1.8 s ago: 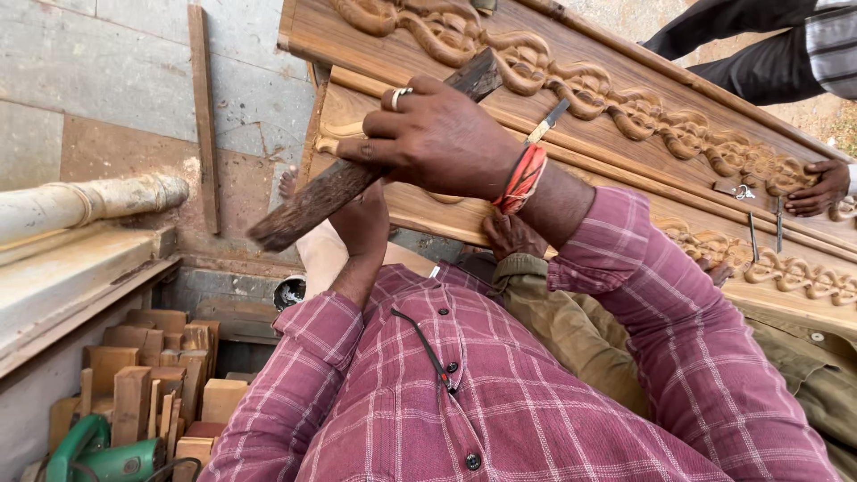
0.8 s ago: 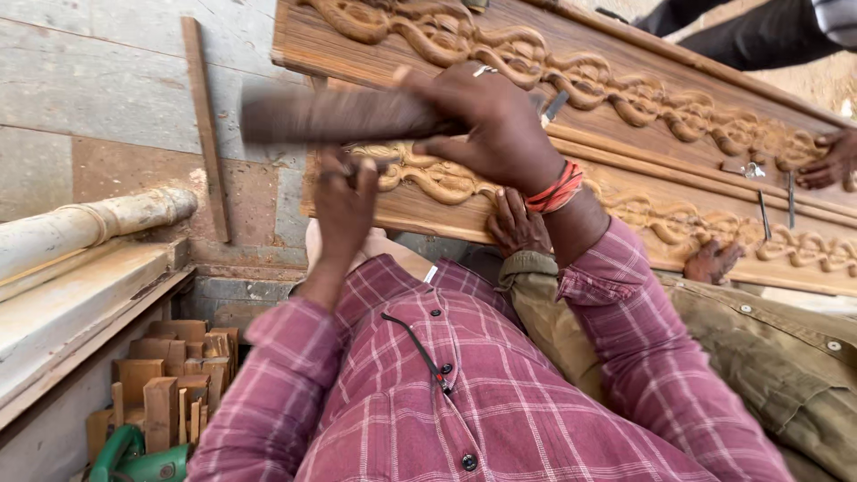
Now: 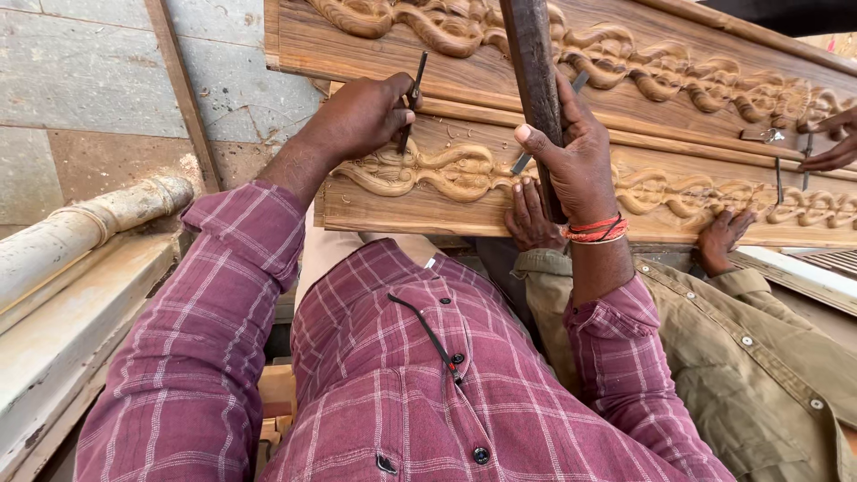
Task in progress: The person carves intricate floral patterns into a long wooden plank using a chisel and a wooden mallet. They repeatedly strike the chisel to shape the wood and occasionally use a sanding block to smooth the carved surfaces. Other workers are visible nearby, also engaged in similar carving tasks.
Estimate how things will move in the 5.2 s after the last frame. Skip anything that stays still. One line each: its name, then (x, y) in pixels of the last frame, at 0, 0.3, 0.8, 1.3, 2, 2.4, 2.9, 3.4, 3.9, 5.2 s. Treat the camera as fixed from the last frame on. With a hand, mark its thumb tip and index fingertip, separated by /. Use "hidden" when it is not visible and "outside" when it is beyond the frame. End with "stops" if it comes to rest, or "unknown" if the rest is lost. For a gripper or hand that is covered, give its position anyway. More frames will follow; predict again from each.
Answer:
dark wooden mallet stick: (536, 87) (524, 88) (514, 75) (493, 77) (460, 94) (453, 94) (438, 112) (444, 121) (459, 78) (384, 157)
thin dark chisel: (412, 102) (414, 102) (422, 106) (412, 103) (393, 118) (376, 117) (370, 133) (356, 145) (349, 172) hidden
left hand: (413, 117)/(408, 103) (417, 115)/(412, 101) (423, 120)/(419, 105) (413, 116)/(403, 105) (399, 131)/(391, 118) (386, 129)/(375, 120) (382, 138)/(368, 119) (382, 155)/(365, 152) (357, 166)/(348, 143) (370, 172)/(360, 166)
right hand: (517, 131)/(548, 68) (504, 134)/(536, 64) (504, 126)/(535, 60) (492, 128)/(511, 57) (469, 141)/(475, 62) (467, 142)/(458, 64) (456, 150)/(435, 81) (463, 161)/(442, 93) (461, 137)/(487, 51) (392, 175)/(345, 175)

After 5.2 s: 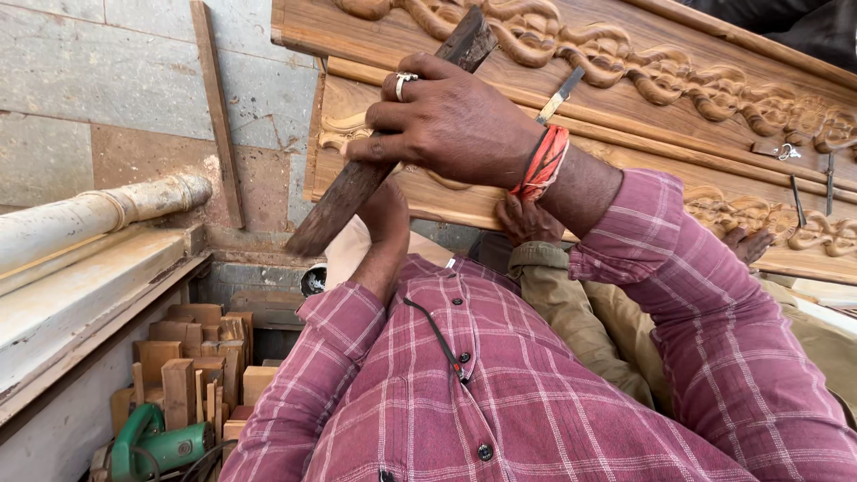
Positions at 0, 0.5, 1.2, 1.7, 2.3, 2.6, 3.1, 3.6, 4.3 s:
dark wooden mallet stick: (391, 137) (389, 122) (449, 97) (667, 84) (651, 136) (657, 124) stops
thin dark chisel: hidden hidden hidden (376, 147) (386, 145) (466, 86) (468, 85) (489, 101) (489, 101)
slim steel chisel: (798, 201) (798, 201) (798, 201) (798, 201) (798, 201) (798, 201) (798, 201) (826, 269) hidden
left hand: (381, 164)/(372, 159) (378, 151)/(371, 143) (422, 197)/(430, 183) (406, 150)/(398, 126) (420, 145)/(417, 122) (472, 97)/(476, 88) (482, 85)/(492, 71) (426, 37)/(417, 17) (581, 153)/(589, 127)
right hand: (396, 149)/(350, 146) (395, 134)/(359, 122) (451, 118)/(436, 90) (644, 122)/(683, 101) (629, 151)/(671, 148) (560, 111)/(590, 99) (705, 172)/(698, 179) (775, 202)/(773, 211) (661, 132)/(655, 132)

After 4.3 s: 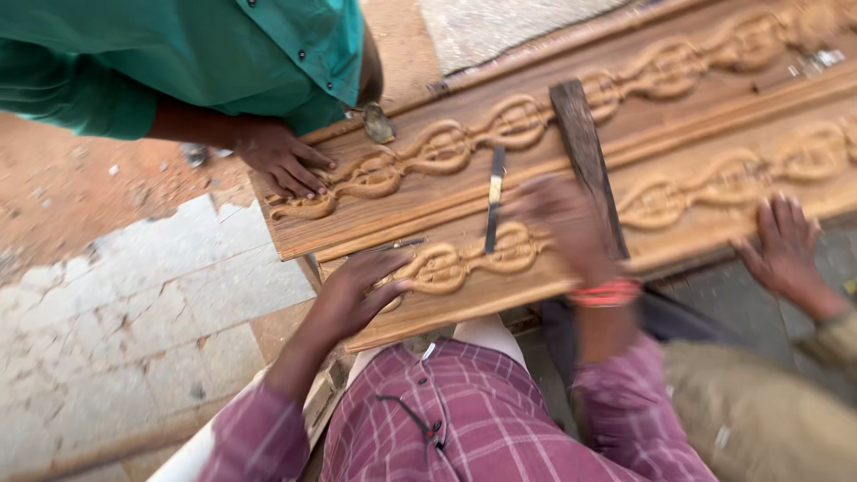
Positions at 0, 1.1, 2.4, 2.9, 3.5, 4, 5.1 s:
dark wooden mallet stick: (588, 163) (626, 195) (480, 295) (468, 300) (430, 290) (508, 299) (611, 199)
slim steel chisel: hidden (400, 300) (382, 293) (388, 310) (382, 308) (347, 294) (298, 372)
left hand: (406, 287)/(409, 259) (395, 296)/(394, 290) (388, 275)/(390, 272) (387, 278)/(394, 277) (388, 274)/(405, 276) (394, 266)/(392, 259) (356, 327)/(359, 330)
right hand: (530, 192)/(531, 191) (605, 227)/(652, 215) (434, 374)/(480, 346) (420, 392)/(469, 361) (401, 379)/(439, 349) (464, 361)/(507, 335) (540, 235)/(569, 203)

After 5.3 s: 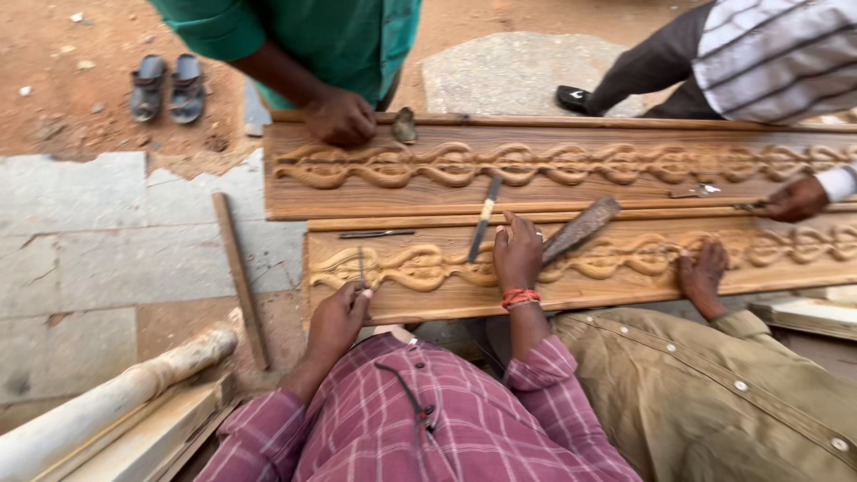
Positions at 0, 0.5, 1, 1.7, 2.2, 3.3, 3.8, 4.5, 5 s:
slim steel chisel: (360, 272) (445, 254) (484, 258) stops
folded sandpaper piece: (404, 126) (404, 126) (352, 151) (311, 283) (350, 283) (421, 266) (408, 266) (441, 274) (442, 303)
left hand: (370, 290)/(369, 287) (441, 270)/(432, 265) (272, 423)/(269, 410) (261, 378)/(266, 365) (262, 372)/(267, 361) (283, 364)/(286, 356) (282, 370)/(285, 362) (273, 375)/(276, 363) (277, 369)/(279, 359)
right hand: (503, 230)/(506, 213) (492, 232)/(494, 221) (370, 157)/(388, 155) (363, 284)/(359, 278) (374, 283)/(371, 279) (404, 285)/(395, 276) (387, 279)/(383, 271) (439, 289)/(433, 285) (428, 314)/(428, 304)

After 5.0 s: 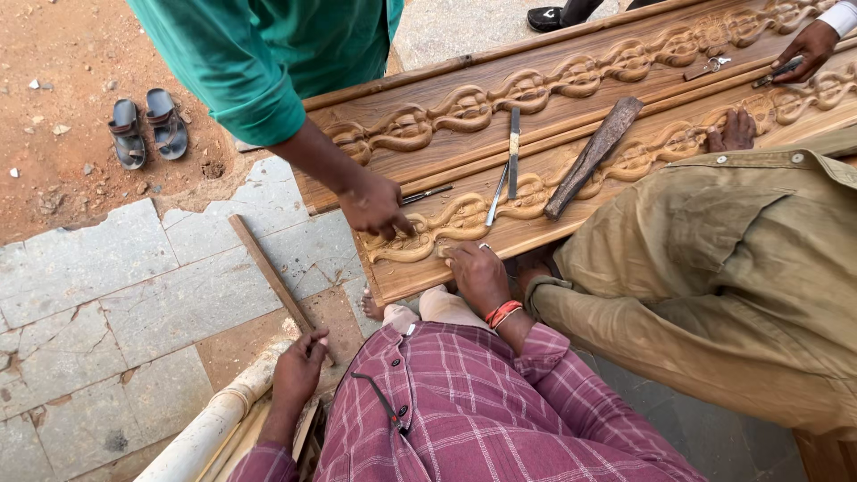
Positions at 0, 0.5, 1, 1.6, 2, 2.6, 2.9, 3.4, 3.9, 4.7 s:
folded sandpaper piece: (446, 250) (443, 234) (444, 244) (420, 255) (421, 256) (419, 235) (423, 236) (396, 228) (382, 230) (447, 282)
left hand: (324, 345)/(324, 336) (314, 378)/(312, 368) (302, 394)/(300, 387) (299, 393)/(297, 386) (304, 395)/(301, 388) (309, 392)/(306, 387) (296, 388)/(292, 381) (297, 388)/(291, 381) (304, 380)/(303, 374) (317, 364)/(317, 359)
right hand: (449, 262)/(447, 253) (441, 237)/(443, 227) (443, 247)/(443, 243) (418, 264)/(416, 258) (422, 265)/(418, 258) (421, 242)/(411, 235) (427, 248)/(420, 237) (408, 235)/(401, 231) (385, 243)/(379, 236) (451, 281)/(446, 272)

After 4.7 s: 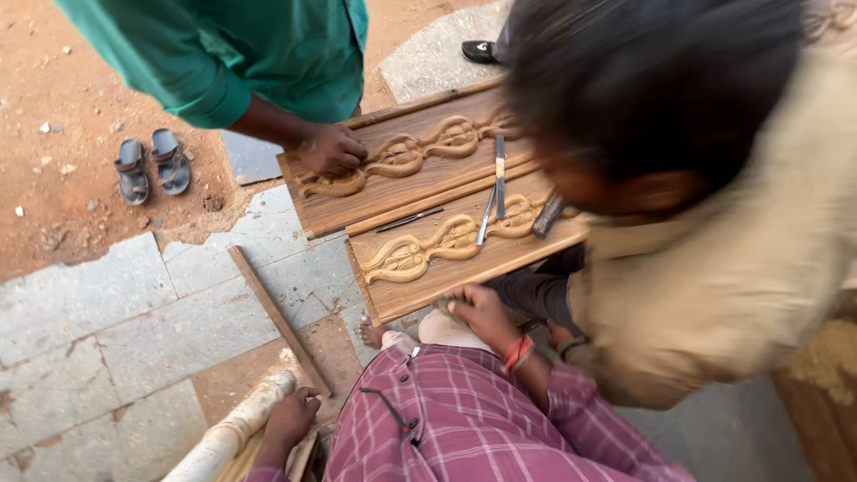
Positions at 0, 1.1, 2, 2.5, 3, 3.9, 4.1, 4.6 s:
folded sandpaper piece: (449, 307) (469, 323) (456, 314) (458, 312) (484, 279) (372, 216) (362, 220) (333, 238)
left hand: (319, 396)/(319, 392) (315, 393)/(314, 384) (280, 339)/(276, 332) (284, 338)/(280, 332) (280, 338)/(278, 329) (455, 402)/(452, 400) (475, 402)/(474, 402) (498, 383)/(494, 381)
right hand: (452, 305)/(447, 297) (470, 321)/(469, 314) (459, 313)/(457, 312) (458, 310)/(456, 307) (488, 281)/(490, 265) (367, 213)/(363, 215) (356, 224)/(357, 224) (336, 242)/(335, 233)

